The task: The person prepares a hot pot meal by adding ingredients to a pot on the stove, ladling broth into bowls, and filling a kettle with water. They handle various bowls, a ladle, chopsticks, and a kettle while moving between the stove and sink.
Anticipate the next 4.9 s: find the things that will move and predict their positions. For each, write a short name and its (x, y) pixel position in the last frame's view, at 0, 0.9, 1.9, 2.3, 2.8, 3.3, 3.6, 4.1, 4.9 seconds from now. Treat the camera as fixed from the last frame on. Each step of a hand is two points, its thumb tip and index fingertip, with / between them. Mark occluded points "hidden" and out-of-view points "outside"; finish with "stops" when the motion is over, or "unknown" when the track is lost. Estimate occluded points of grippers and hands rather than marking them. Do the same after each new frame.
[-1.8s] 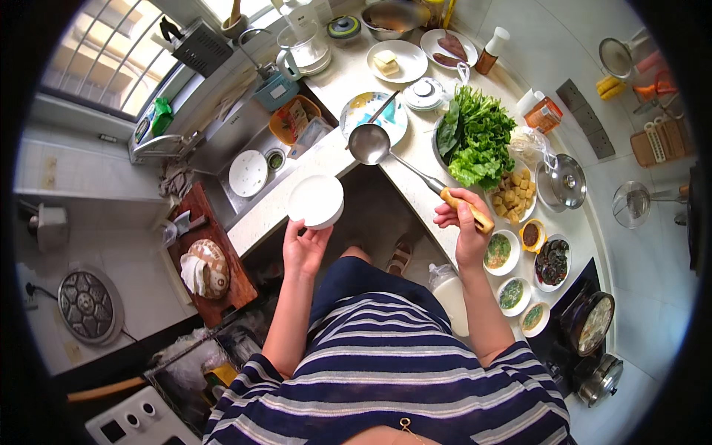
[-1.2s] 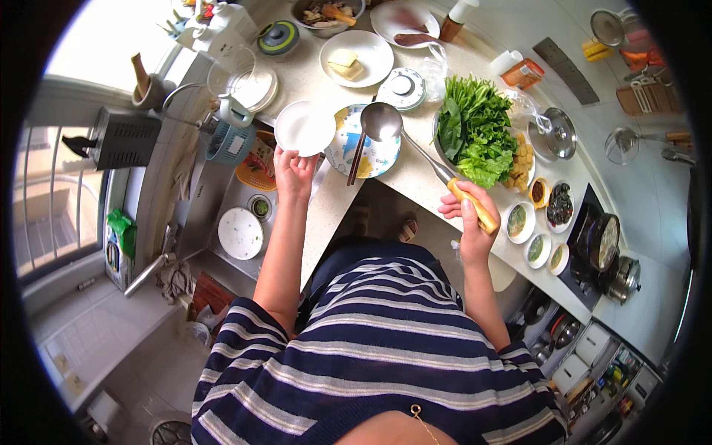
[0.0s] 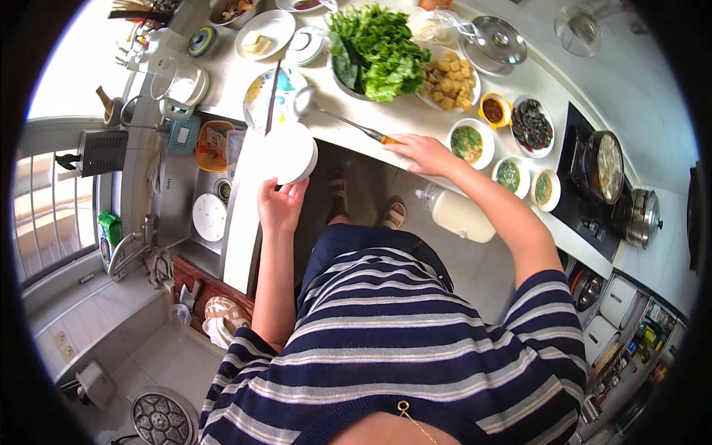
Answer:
small empty white bowl: (289, 152) (500, 261) (584, 284) (586, 279) (585, 285) (588, 282) (580, 281) (577, 259) (559, 101)
left hand: (275, 179)/(281, 165) (479, 253)/(486, 234) (531, 239)/(528, 223) (531, 232)/(534, 226) (528, 225)/(532, 224) (534, 240)/(533, 228) (558, 270)/(555, 263) (564, 262)/(557, 242) (547, 239)/(545, 236)
right hand: (410, 167)/(386, 145) (497, 270)/(493, 253) (578, 294)/(574, 282) (581, 289)/(576, 278) (581, 291)/(577, 284) (584, 288)/(580, 280) (576, 286)/(571, 277) (573, 262)/(567, 248) (553, 109)/(546, 112)

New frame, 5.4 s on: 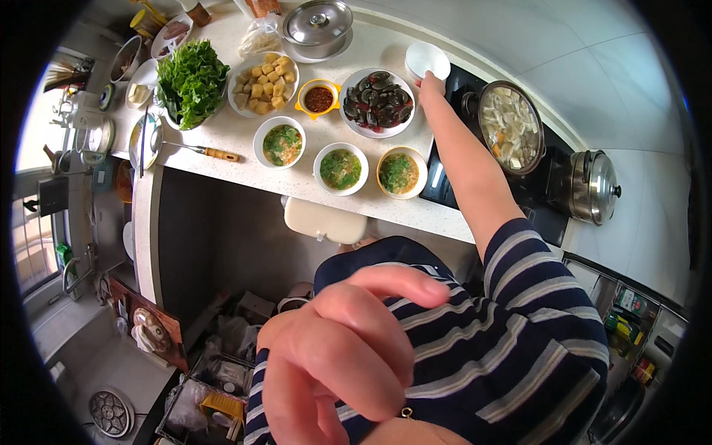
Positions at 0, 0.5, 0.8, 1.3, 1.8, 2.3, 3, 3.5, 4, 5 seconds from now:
pair of dark wooden chopsticks: (142, 145) (142, 145) (142, 145) (142, 145) (140, 145) (132, 151) (506, 217) (553, 152) (536, 136) (537, 172)
left hand: outside outside outside (198, 194)/(206, 200) (152, 170)/(158, 175) (153, 186)/(164, 198) (464, 285)/(455, 272) (456, 272)/(454, 267) (460, 269)/(458, 263) (453, 266)/(451, 260)
right hand: (429, 71)/(420, 78) (401, 168)/(396, 156) (368, 202)/(359, 197) (296, 209)/(287, 210) (237, 213)/(229, 210) (229, 215)/(222, 204) (487, 223)/(491, 217) (561, 153)/(560, 149) (538, 135)/(536, 130) (535, 170)/(531, 165)

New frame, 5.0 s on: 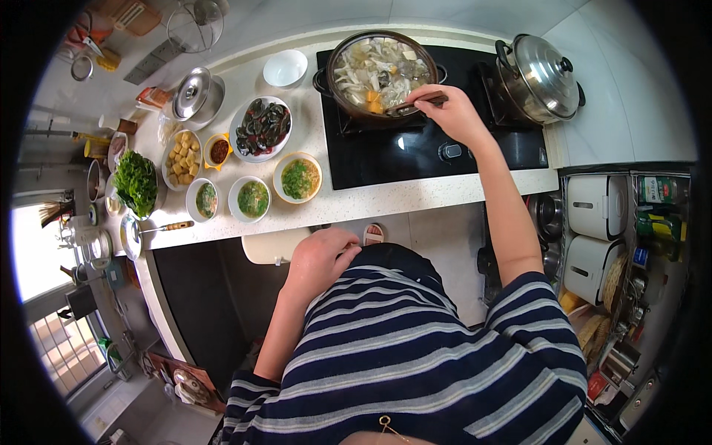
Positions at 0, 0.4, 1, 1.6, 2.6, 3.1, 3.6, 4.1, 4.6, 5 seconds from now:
pair of dark wooden chopsticks: (414, 103) (396, 96) (447, 77) (427, 83) (425, 67) (426, 74) (437, 85) (442, 94) (431, 107) (410, 107)
left hand: (357, 249)/(354, 244) (356, 253)/(353, 246) (346, 257)/(344, 250) (343, 261)/(340, 252) (339, 259)/(337, 250) (342, 259)/(339, 250) (346, 260)/(343, 251) (350, 260)/(348, 251) (348, 264)/(346, 254) (349, 266)/(346, 257)
right hand: (419, 102)/(412, 100) (399, 93)/(396, 87) (471, 74)/(466, 68) (449, 77)/(443, 71) (428, 71)/(425, 64) (442, 79)/(437, 71) (451, 85)/(447, 79) (456, 94)/(453, 88) (449, 106)/(446, 100) (434, 104)/(430, 99)

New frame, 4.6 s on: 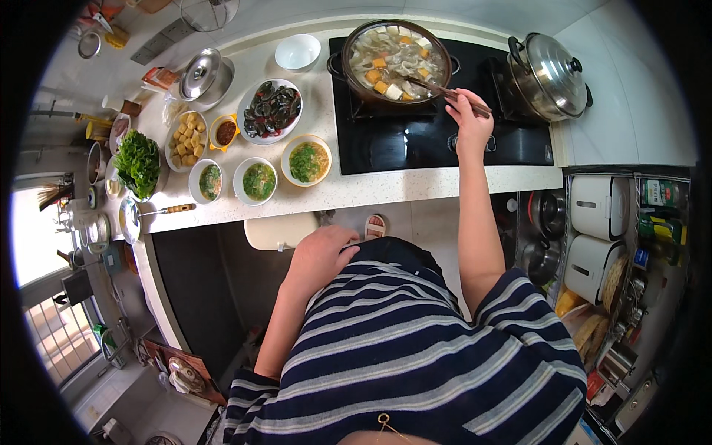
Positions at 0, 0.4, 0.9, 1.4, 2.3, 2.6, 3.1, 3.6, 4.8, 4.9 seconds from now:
pair of dark wooden chopsticks: (446, 93) (425, 92) (433, 88) (443, 101) (477, 109) (459, 116) (270, 177) (211, 185) (204, 176) (206, 173)
left hand: (356, 249)/(354, 239) (357, 251)/(354, 242) (353, 252)/(351, 243) (361, 252)/(358, 242) (372, 256)/(369, 246) (371, 255)/(369, 245) (311, 276)/(309, 267) (235, 273)/(235, 267) (226, 269)/(226, 261) (226, 269)/(226, 261)
right hand: (461, 95)/(457, 90) (447, 92)/(442, 88) (453, 90)/(449, 85) (463, 104)/(458, 97) (501, 116)/(497, 109) (483, 123)/(476, 116) (276, 174)/(272, 171) (207, 185)/(205, 183) (203, 177)/(201, 175) (205, 175)/(204, 173)

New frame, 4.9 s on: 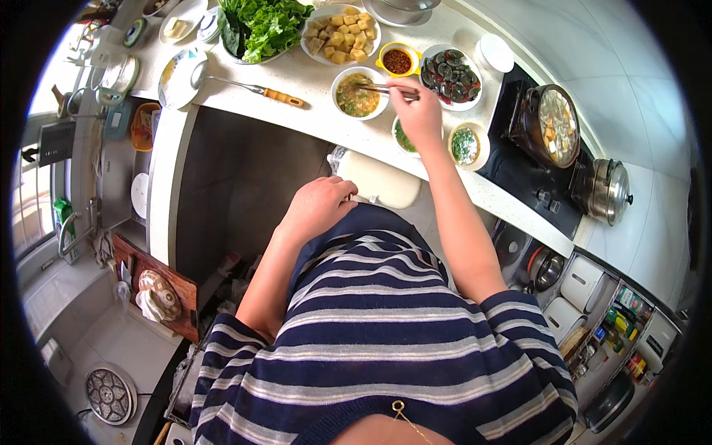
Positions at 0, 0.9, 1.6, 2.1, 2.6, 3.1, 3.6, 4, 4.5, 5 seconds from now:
pair of dark wooden chopsticks: (386, 89) (391, 103) (412, 98) (398, 96) (368, 97) (352, 71) stops
patterned ceramic bowl with lid: (210, 24) (210, 24) (210, 24) (210, 24) (210, 24) (210, 24) (210, 24) (205, 26) (234, 27) (162, 41)
left hand: (352, 204)/(351, 195) (357, 199)/(356, 189) (357, 204)/(356, 193) (354, 209)/(353, 199) (304, 204)/(304, 192) (192, 183)/(193, 173) (163, 158)/(163, 152) (156, 149)/(156, 143) (147, 141)/(148, 137) (137, 132)/(137, 121)
right hand: (393, 93)/(389, 89) (393, 99)/(386, 91) (422, 96)/(417, 92) (401, 114)/(398, 104) (359, 127)/(355, 107) (300, 120)/(289, 89) (165, 105)/(156, 103) (210, 32)/(208, 22) (231, 21)/(245, 8) (170, 33)/(174, 22)

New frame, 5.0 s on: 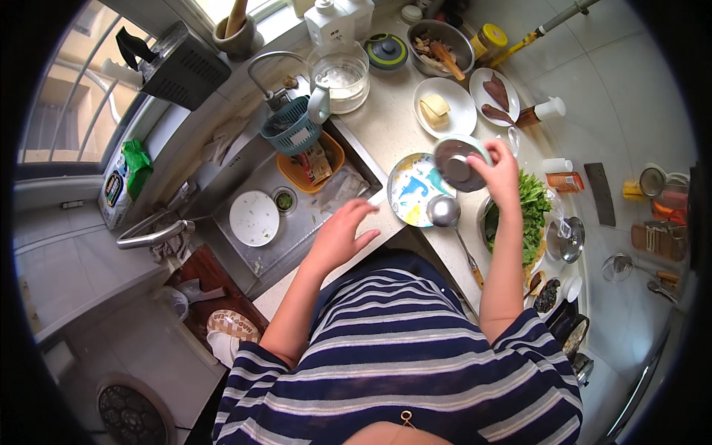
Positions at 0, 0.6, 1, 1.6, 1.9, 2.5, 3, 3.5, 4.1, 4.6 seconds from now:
patterned ceramic bowl with lid: (462, 162) (369, 182) (378, 188) (375, 197) stops
left hand: (376, 232)/(374, 210) (341, 189)/(349, 174) (350, 192)/(357, 177) (352, 202)/(360, 195) (352, 199)/(360, 192) (350, 201)/(359, 194) (350, 203)/(359, 196) stops
right hand: (469, 160)/(479, 152) (409, 165)/(382, 164) (401, 174)/(373, 173) (392, 183)/(371, 184) (393, 181)/(373, 183) (391, 182)/(372, 185) (391, 184)/(371, 186) (387, 187)/(366, 187) unknown

